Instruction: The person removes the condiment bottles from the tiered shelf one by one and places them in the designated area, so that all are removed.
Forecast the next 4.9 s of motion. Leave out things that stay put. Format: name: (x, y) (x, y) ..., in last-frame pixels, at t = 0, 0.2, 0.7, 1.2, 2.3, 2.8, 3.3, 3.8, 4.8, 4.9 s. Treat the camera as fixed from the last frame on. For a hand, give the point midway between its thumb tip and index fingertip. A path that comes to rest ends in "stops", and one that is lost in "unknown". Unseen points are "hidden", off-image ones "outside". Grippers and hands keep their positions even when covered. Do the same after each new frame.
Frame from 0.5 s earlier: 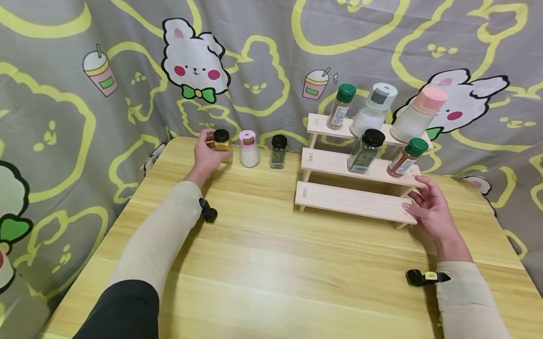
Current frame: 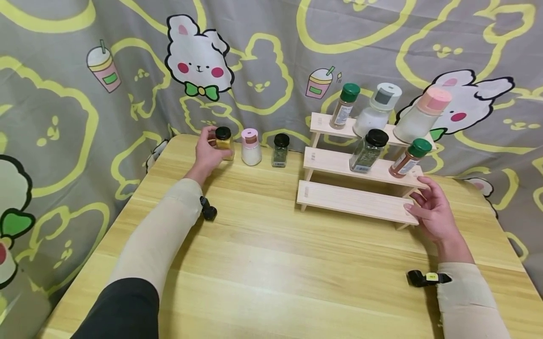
left hand: (224, 140) (222, 140) (217, 144) (219, 142) (261, 139) (290, 140) (320, 140) (338, 142) (369, 148) (371, 149)

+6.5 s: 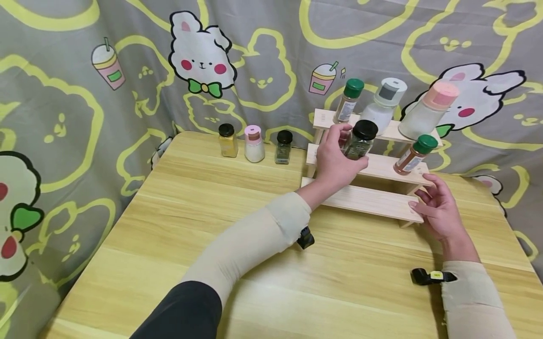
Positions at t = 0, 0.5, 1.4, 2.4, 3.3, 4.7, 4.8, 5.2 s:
black-capped glass jar of green herbs: (359, 143) (332, 137) (289, 144) (280, 160) (281, 166) stops
left hand: (362, 141) (335, 136) (292, 142) (283, 158) (282, 165) (287, 152) (288, 149) (295, 139)

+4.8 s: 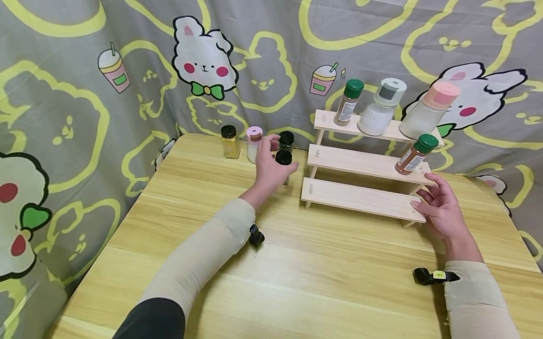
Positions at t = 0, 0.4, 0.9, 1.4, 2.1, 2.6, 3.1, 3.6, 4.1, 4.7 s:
green-capped bottle of red spice: (416, 154) (416, 154) (416, 154) (416, 154) (416, 154) (416, 154) (417, 153) (418, 153) (412, 153) (391, 151)
left hand: (289, 149) (296, 140) (321, 134) (350, 136) (391, 148) (412, 152) (423, 149) (425, 147) (419, 149) (396, 147)

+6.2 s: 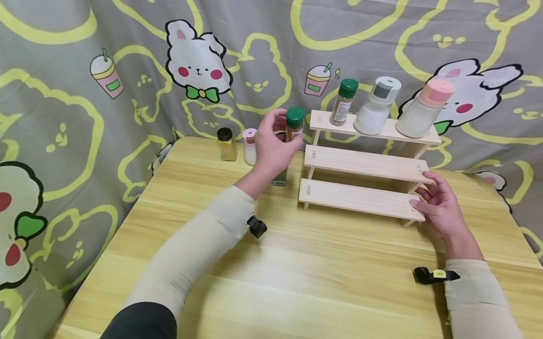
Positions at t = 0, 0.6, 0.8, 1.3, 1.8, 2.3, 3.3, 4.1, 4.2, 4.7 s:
green-capped bottle of red spice: (294, 127) (263, 130) (258, 136) (250, 148) (247, 157) (248, 163) (249, 165) stops
left hand: (296, 123) (265, 127) (258, 133) (249, 146) (247, 156) (248, 162) (248, 160) (262, 129) (263, 126) (285, 112)

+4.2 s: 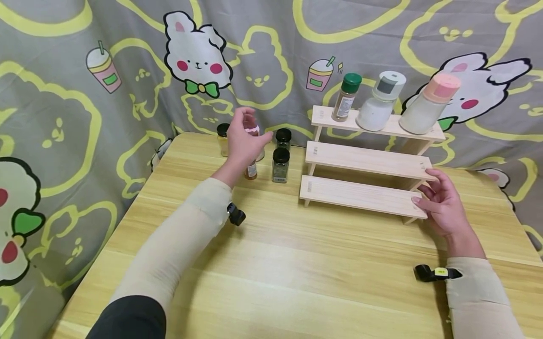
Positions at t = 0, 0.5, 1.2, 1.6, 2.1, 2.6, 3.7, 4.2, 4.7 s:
green-capped bottle of brown spice: (345, 98) (345, 98) (345, 98) (345, 98) (346, 96) (344, 94) (300, 81) (266, 87) (239, 105)
left hand: (264, 122) (286, 108) (327, 94) (339, 91) (350, 91) (348, 88) (302, 74) (266, 81) (238, 99)

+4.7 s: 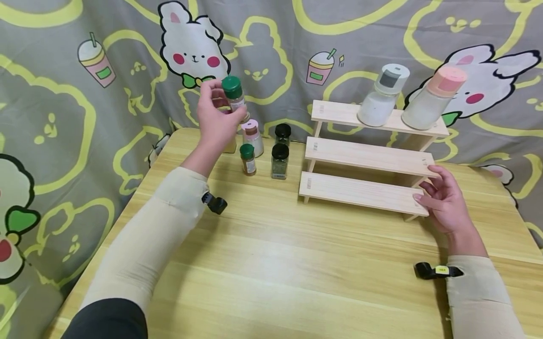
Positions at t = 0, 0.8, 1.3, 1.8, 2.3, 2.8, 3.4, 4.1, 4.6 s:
green-capped bottle of brown spice: (237, 100) (216, 133) (215, 148) (216, 155) stops
left hand: (235, 94) (213, 130) (215, 145) (217, 152) (217, 154) (217, 147) (222, 120) (250, 101) (275, 90)

